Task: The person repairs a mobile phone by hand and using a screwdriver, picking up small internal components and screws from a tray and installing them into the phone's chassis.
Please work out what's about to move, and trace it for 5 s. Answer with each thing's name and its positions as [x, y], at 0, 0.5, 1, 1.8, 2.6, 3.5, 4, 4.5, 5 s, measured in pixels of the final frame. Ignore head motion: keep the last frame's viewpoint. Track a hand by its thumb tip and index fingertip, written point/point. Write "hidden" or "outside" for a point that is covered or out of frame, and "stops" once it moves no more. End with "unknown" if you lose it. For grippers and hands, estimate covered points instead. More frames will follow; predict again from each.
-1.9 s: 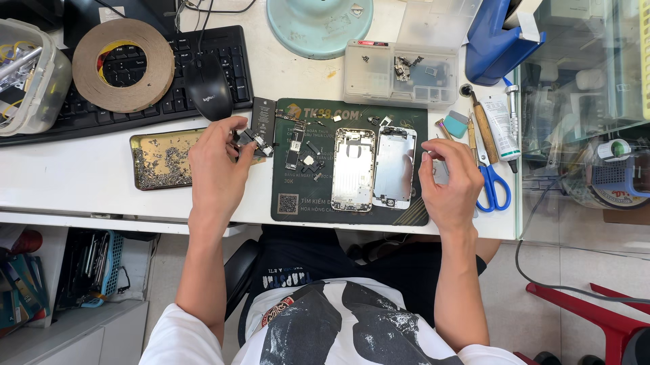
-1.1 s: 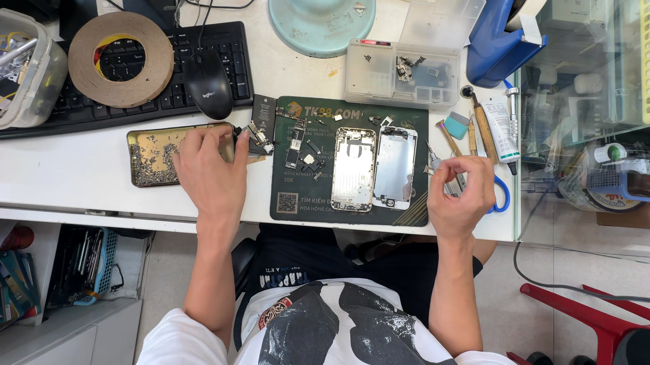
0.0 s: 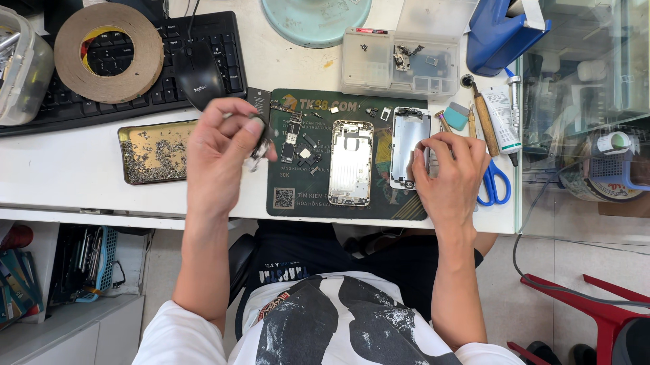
black charging port flex cable: [259, 142] [345, 168] [347, 154] [293, 173] [287, 179] stops
curved metal tweezers: hidden [463, 178] [463, 178] [463, 178] [463, 178] [461, 167] [464, 191] [392, 204] [392, 204]
left hand: [258, 126]/[253, 113] [349, 176]/[359, 153] [343, 163]/[348, 146] [297, 178]/[299, 164] [344, 201]/[348, 201] stops
right hand: [417, 150]/[420, 147] [371, 181]/[368, 168] [387, 173]/[385, 166] [366, 197]/[361, 204] [364, 200]/[362, 203] [454, 168]/[454, 161] [456, 185]/[451, 178] [396, 207]/[380, 202] [395, 208]/[378, 202]

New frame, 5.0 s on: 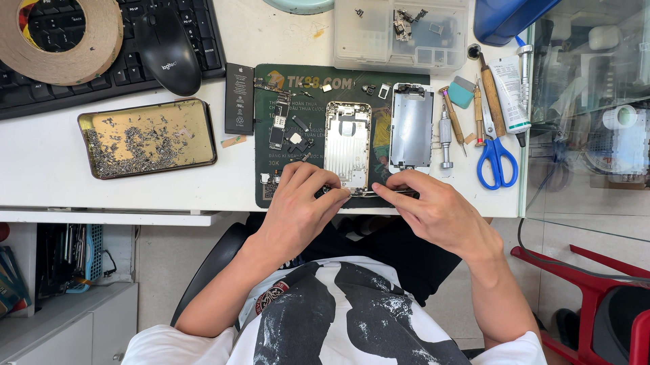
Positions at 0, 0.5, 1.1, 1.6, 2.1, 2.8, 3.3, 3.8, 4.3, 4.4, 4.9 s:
curved metal tweezers: [391, 193] [387, 194] [394, 194] [392, 192] [407, 182] [399, 194] [395, 188] [399, 206] [407, 226] [411, 216] [386, 189]
left hand: [340, 193]/[343, 195] [341, 193]/[344, 194] [352, 187]/[355, 188] [351, 188]/[356, 187] [320, 187]/[327, 197] [259, 172]/[258, 172] [294, 190]/[297, 193] [359, 205]/[362, 200] [363, 198]/[368, 205] [345, 191]/[350, 198] [63, 150]/[63, 155]
right hand: [394, 197]/[376, 191] [389, 192]/[371, 188] [393, 190]/[377, 188] [391, 190]/[378, 187] [405, 180]/[398, 171] [384, 181]/[381, 176] [384, 173]/[380, 176] [367, 192]/[366, 197] [370, 204]/[370, 198] [382, 195]/[380, 189] [365, 177]/[362, 173]

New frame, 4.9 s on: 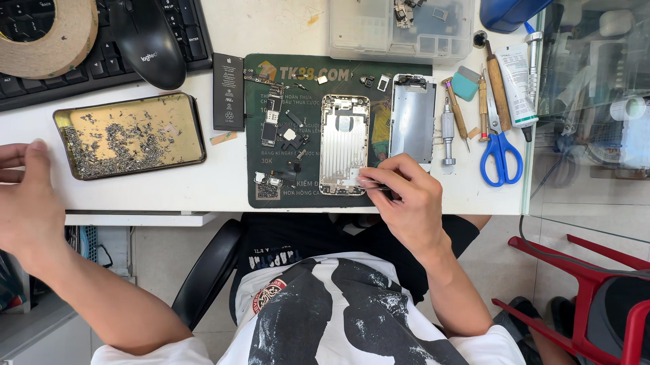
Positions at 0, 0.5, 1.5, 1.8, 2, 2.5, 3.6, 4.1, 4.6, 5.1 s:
black charging port flex cable: [273, 179] [273, 179] [273, 179] [273, 179] [273, 179] [273, 179] [273, 179] [273, 179] [272, 175] [240, 136]
curved metal tweezers: [386, 189] [376, 184] [434, 174] [368, 218] [383, 207] [403, 206] [457, 175] [475, 168] [459, 164] [459, 163]
left hand: [43, 148]/[43, 154] [56, 145]/[58, 145] [260, 192]/[263, 189] [330, 217]/[338, 214] [350, 214]/[356, 213] [348, 208]/[350, 209] [218, 183]/[191, 170] [376, 193]/[322, 155] [283, 179]/[276, 161] [251, 142]/[250, 133]
right hand: [363, 175]/[360, 171] [361, 173]/[362, 175] [415, 158]/[415, 161] [340, 208]/[336, 214] [354, 207]/[353, 216] [377, 208]/[365, 210] [439, 164]/[440, 155] [470, 157]/[468, 140] [452, 154]/[453, 141] [454, 154]/[453, 142]

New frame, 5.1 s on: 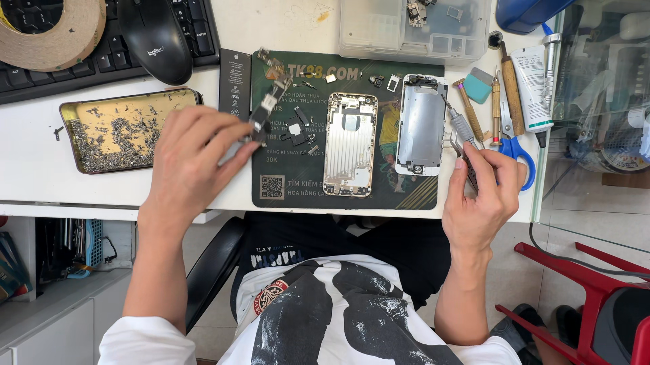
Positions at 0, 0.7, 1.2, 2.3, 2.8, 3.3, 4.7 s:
silver phone chassis: [350, 145] [350, 145] [348, 149] [344, 169] stops
black charging port flex cable: [244, 134] [234, 109] stops
left hand: [256, 141]/[255, 131] [396, 204]/[335, 156] [339, 197]/[322, 149] [316, 195]/[316, 158] [329, 199]/[318, 140] [329, 201]/[318, 142] [324, 194]/[321, 162]

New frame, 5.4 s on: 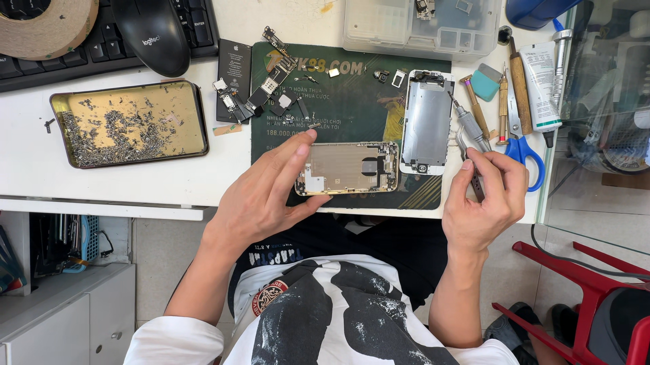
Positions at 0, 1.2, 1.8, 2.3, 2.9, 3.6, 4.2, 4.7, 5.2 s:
silver phone chassis: [346, 168] [340, 174] [340, 179] [341, 184] [341, 184] [341, 184] [341, 184] [341, 184] [343, 174]
curved metal tweezers: [472, 173] [455, 185] stops
tiny thin metal clip: [311, 79] [312, 83] [348, 85] [362, 154] [351, 164] [347, 179] [349, 182] [348, 182] [356, 156]
left hand: [331, 191]/[307, 148] [327, 197]/[317, 159] [325, 205]/[314, 161] [337, 147]/[335, 128] [339, 165]/[335, 167] [340, 176]/[337, 175] [336, 182]/[338, 178] [336, 184]/[337, 177] [337, 209]/[323, 141]
right hand: [471, 161]/[467, 151] [314, 78]/[317, 85] [346, 83]/[356, 89] [366, 150]/[371, 145] [358, 170]/[365, 154] [358, 172]/[359, 169] [356, 176]/[358, 174] [356, 176]/[358, 176] [362, 149]/[362, 152]

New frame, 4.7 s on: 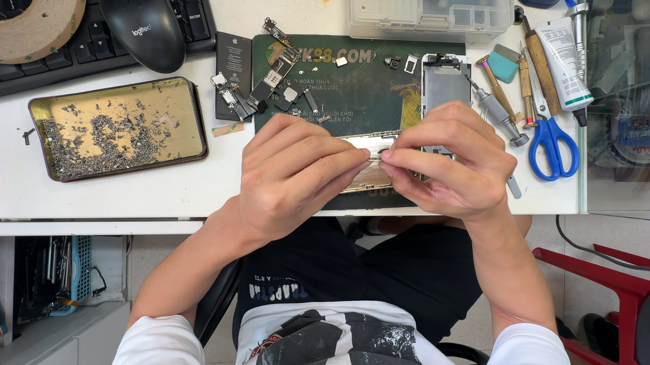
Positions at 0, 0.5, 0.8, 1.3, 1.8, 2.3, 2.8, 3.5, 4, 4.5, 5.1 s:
silver precision screwdriver: [496, 109] [496, 109] [496, 109] [496, 109] [496, 109] [496, 109] [496, 109] [496, 109] [495, 104] [535, 97] [524, 13]
tiny thin metal clip: [375, 158] [378, 133] [363, 136] [354, 138] [355, 139] hidden hidden hidden hidden hidden hidden
left hand: [360, 162]/[361, 155] [356, 205]/[337, 123] [360, 201]/[349, 133] [361, 195]/[345, 145] [362, 196]/[346, 142] [364, 194]/[349, 137] [362, 190]/[340, 145] [361, 190]/[340, 147] [357, 190]/[341, 141] [357, 185]/[344, 140] [355, 187]/[339, 143]
right hand: [381, 155]/[384, 154] [384, 126]/[384, 130] [368, 131]/[370, 137] [361, 131]/[363, 139] [361, 131]/[364, 143] [367, 130]/[370, 135] [432, 103]/[431, 105] [531, 117]/[534, 116] [489, 104]/[497, 101] [528, 97]/[542, 89] [487, 27]/outside

